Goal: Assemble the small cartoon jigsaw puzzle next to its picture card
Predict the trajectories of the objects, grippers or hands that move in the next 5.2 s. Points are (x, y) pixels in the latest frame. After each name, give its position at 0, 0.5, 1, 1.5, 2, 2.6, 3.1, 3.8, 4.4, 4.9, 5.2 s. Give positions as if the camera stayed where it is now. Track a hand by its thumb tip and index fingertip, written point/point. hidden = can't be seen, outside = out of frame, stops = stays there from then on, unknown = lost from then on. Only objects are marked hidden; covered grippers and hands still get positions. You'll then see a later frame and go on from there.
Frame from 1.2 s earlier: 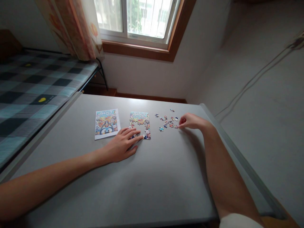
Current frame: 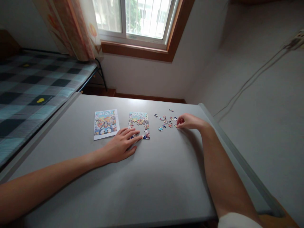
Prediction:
right hand: (177, 128)/(178, 127) (175, 128)/(177, 126) (171, 127)/(174, 127) (172, 125)/(172, 124) (180, 119)/(179, 117) (179, 122)/(176, 122) (182, 121)/(176, 121) (177, 126)/(179, 125) (179, 122)/(179, 122) (183, 127)/(182, 127) (182, 126)/(182, 126)

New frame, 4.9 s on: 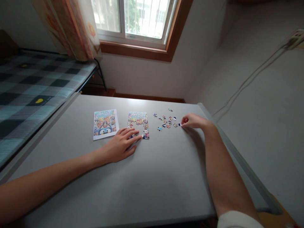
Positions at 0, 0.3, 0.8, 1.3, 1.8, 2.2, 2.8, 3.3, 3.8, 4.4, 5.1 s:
right hand: (183, 127)/(182, 126) (182, 125)/(181, 125) (177, 127)/(177, 127) (177, 127)/(177, 126) (167, 117)/(169, 118) (165, 116)/(164, 117) (170, 115)/(169, 115) (176, 116)/(176, 117) (177, 116)/(178, 117) (186, 110)/(185, 109) (145, 133)/(149, 133)

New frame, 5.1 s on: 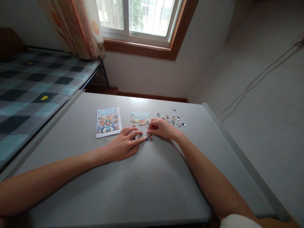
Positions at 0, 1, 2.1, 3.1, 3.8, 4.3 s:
right hand: (147, 133)/(151, 133) (150, 126)/(154, 129) (153, 121)/(149, 122) (153, 122)/(149, 123) (176, 111)/(173, 110) (177, 112)/(173, 111)

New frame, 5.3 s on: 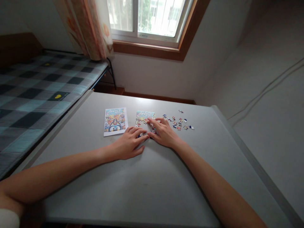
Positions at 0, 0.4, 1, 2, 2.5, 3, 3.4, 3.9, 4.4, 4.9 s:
right hand: (148, 133)/(147, 119) (151, 130)/(149, 115) (150, 131)/(149, 116) (161, 125)/(153, 123) (161, 126)/(153, 127) (159, 125)/(153, 129) (158, 125)/(153, 129) (158, 125)/(153, 129) (157, 125)/(150, 122) (161, 125)/(152, 120)

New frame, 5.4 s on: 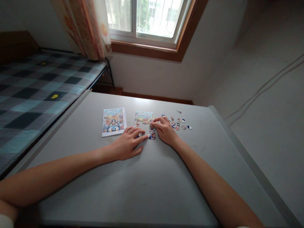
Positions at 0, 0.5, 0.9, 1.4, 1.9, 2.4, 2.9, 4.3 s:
right hand: (155, 125)/(149, 125) (154, 126)/(148, 126) (155, 125)/(148, 126) (155, 125)/(148, 126) (155, 126)/(148, 126) (155, 126)/(148, 126) (155, 126)/(148, 125) (192, 115)/(190, 114)

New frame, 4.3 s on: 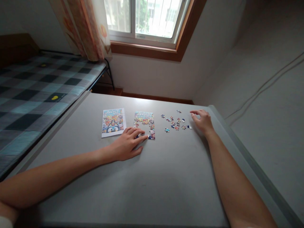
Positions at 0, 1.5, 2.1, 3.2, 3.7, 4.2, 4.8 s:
right hand: (192, 114)/(190, 113) (193, 117)/(190, 116) (177, 122)/(177, 122) (176, 122)/(176, 123) stops

